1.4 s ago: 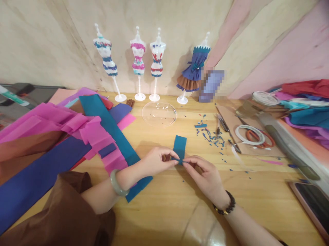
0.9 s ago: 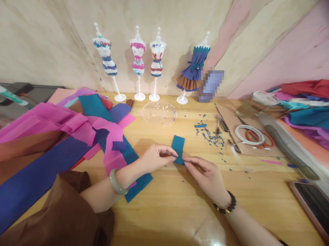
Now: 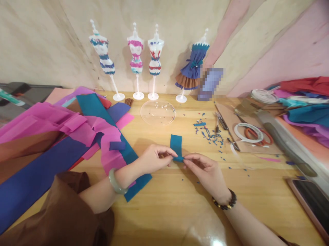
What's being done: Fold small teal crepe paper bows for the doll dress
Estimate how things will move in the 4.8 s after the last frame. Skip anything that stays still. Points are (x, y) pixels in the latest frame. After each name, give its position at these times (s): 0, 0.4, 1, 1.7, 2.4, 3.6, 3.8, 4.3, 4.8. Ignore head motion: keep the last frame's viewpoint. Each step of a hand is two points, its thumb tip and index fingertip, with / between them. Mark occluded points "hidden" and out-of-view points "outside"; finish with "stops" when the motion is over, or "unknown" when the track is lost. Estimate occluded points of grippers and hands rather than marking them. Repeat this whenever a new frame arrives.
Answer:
left hand: (172, 158)/(178, 158) (179, 162)/(179, 160) (179, 163)/(180, 161) (178, 161)/(180, 163) (176, 157)/(178, 160) (176, 159)/(178, 155) (176, 158)/(178, 156) (176, 159)/(179, 157) (176, 161)/(178, 159)
right hand: (185, 161)/(184, 159) (185, 162)/(181, 159) (184, 162)/(179, 162) (184, 163)/(180, 163) (184, 162)/(181, 159) (182, 160)/(180, 158) (182, 160)/(180, 159) (183, 161)/(180, 161) (181, 162)/(177, 161)

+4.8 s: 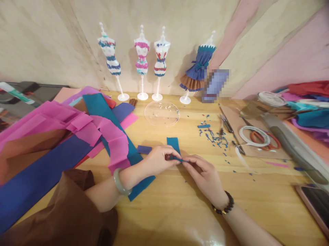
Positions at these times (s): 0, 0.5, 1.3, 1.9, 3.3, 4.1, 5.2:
right hand: (185, 163)/(181, 162) (185, 163)/(182, 162) (186, 162)/(184, 160) (188, 163)/(184, 160) (187, 164)/(183, 155) (187, 164)/(184, 155) (185, 164)/(182, 162)

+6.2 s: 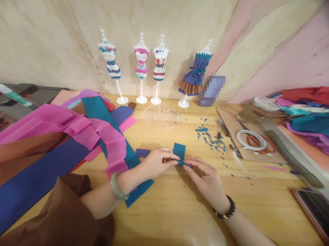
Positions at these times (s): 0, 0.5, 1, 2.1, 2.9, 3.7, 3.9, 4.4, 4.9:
small teal crepe paper strip: (179, 154) (179, 155) (179, 155) (179, 160) (180, 161) (180, 160) stops
left hand: (178, 162)/(182, 162) (179, 163)/(181, 163) (179, 165)/(181, 168) (175, 162)/(179, 162) (175, 162)/(179, 161) (177, 165)/(179, 170) stops

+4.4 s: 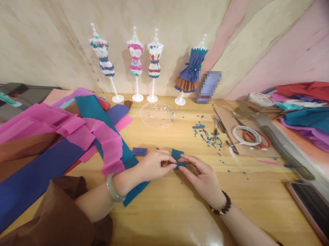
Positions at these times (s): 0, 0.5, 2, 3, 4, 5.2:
left hand: (176, 165)/(178, 167) (177, 165)/(178, 167) (176, 163)/(178, 160) (174, 162)/(177, 159) (175, 163)/(177, 164) (174, 162)/(177, 160)

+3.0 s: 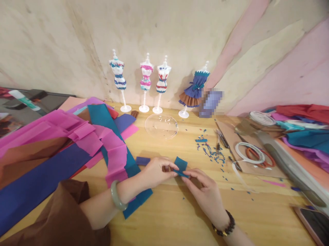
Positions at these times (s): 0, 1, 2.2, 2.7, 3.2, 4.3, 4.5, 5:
small teal crepe paper strip: (180, 167) (179, 168) (179, 176) (179, 175) (178, 175) (180, 171) stops

